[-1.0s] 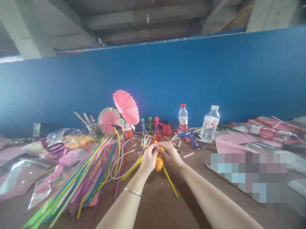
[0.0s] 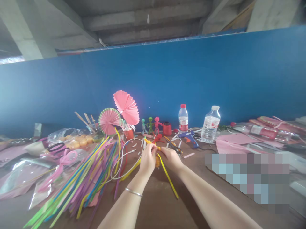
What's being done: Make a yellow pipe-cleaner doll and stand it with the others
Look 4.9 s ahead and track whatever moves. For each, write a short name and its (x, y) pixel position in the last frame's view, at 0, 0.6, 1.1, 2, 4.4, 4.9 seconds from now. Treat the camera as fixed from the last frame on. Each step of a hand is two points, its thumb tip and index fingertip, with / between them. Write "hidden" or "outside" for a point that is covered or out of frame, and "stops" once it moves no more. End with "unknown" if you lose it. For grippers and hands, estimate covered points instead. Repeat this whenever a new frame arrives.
orange-yellow pipe-cleaner doll: (157, 156) (157, 159) (157, 158) (155, 144) (146, 151) (146, 151)
left hand: (155, 148)/(157, 149) (157, 149)/(158, 150) (156, 148)/(157, 150) (163, 154)/(158, 141) (154, 148)/(152, 148) (154, 149)/(152, 149)
right hand: (159, 151)/(160, 155) (160, 153)/(159, 154) (159, 153)/(158, 154) (165, 145)/(162, 145) unknown

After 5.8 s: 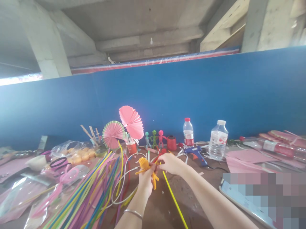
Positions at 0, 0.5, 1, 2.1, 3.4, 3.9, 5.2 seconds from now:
orange-yellow pipe-cleaner doll: (148, 169) (152, 167) (153, 167) (149, 168) (156, 169) (151, 167) (153, 168)
left hand: (156, 165)/(154, 167) (156, 165)/(156, 164) (156, 164)/(157, 164) (153, 164)/(152, 165) (163, 168)/(159, 170) (155, 163)/(153, 167) (162, 167)/(160, 164)
right hand: (161, 169)/(158, 169) (161, 161)/(160, 163) (157, 158)/(158, 161) (162, 162)/(156, 164) (164, 161)/(162, 163) (165, 169)/(164, 171) (161, 155)/(162, 159)

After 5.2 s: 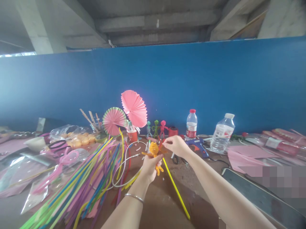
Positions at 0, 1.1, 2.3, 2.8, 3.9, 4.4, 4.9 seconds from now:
orange-yellow pipe-cleaner doll: (154, 155) (149, 156) (150, 153) (150, 152) (148, 152) (151, 151) (153, 147)
left hand: (164, 155)/(162, 153) (155, 150)/(153, 153) (157, 151)/(157, 150) (159, 152)/(155, 149) (153, 150)/(153, 150) (154, 151)/(153, 148) (158, 151)/(156, 149)
right hand: (164, 144)/(164, 148) (159, 151)/(157, 154) (161, 147)/(158, 150) (161, 147)/(158, 150) (159, 152)/(155, 153) (160, 148)/(158, 149) (162, 146)/(162, 148)

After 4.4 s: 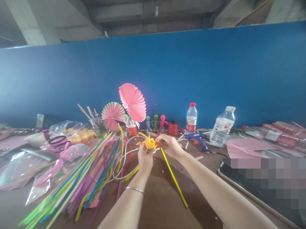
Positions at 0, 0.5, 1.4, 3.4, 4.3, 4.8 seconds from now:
orange-yellow pipe-cleaner doll: (150, 145) (152, 141) (158, 138) (147, 142) (157, 127) (162, 132)
left hand: (153, 145)/(152, 142) (157, 145)/(155, 143) (161, 148)/(156, 143) unknown
right hand: (159, 142)/(157, 143) (161, 140)/(161, 142) (165, 134)/(166, 134) (161, 135)/(158, 137) (165, 126)/(164, 128) (167, 128)/(165, 129)

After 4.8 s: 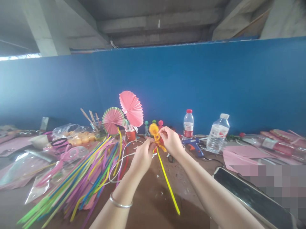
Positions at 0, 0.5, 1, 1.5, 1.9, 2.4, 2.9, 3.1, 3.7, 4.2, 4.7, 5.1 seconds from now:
orange-yellow pipe-cleaner doll: (157, 137) (153, 144) (141, 160) (146, 139) (144, 140) (143, 143) (143, 148) (145, 148) stops
left hand: (153, 144)/(157, 145) (146, 142)/(148, 142) (141, 146)/(143, 146) (148, 147)/(149, 143) (147, 143)/(147, 141) (146, 145)/(146, 145) (147, 150)/(147, 150) (145, 148)/(147, 148) (149, 150)/(151, 148) (147, 150)/(149, 151) (150, 154)/(150, 152) (150, 154)/(149, 147)
right hand: (162, 134)/(160, 135) (162, 139)/(159, 142) (156, 145)/(157, 150) (157, 135)/(155, 137) (153, 140)/(151, 142) (151, 146)/(149, 146) (151, 153)/(147, 150) (153, 152)/(150, 151) (152, 148)/(150, 148) (150, 149)/(146, 149) (153, 148)/(149, 149) (153, 148)/(148, 149)

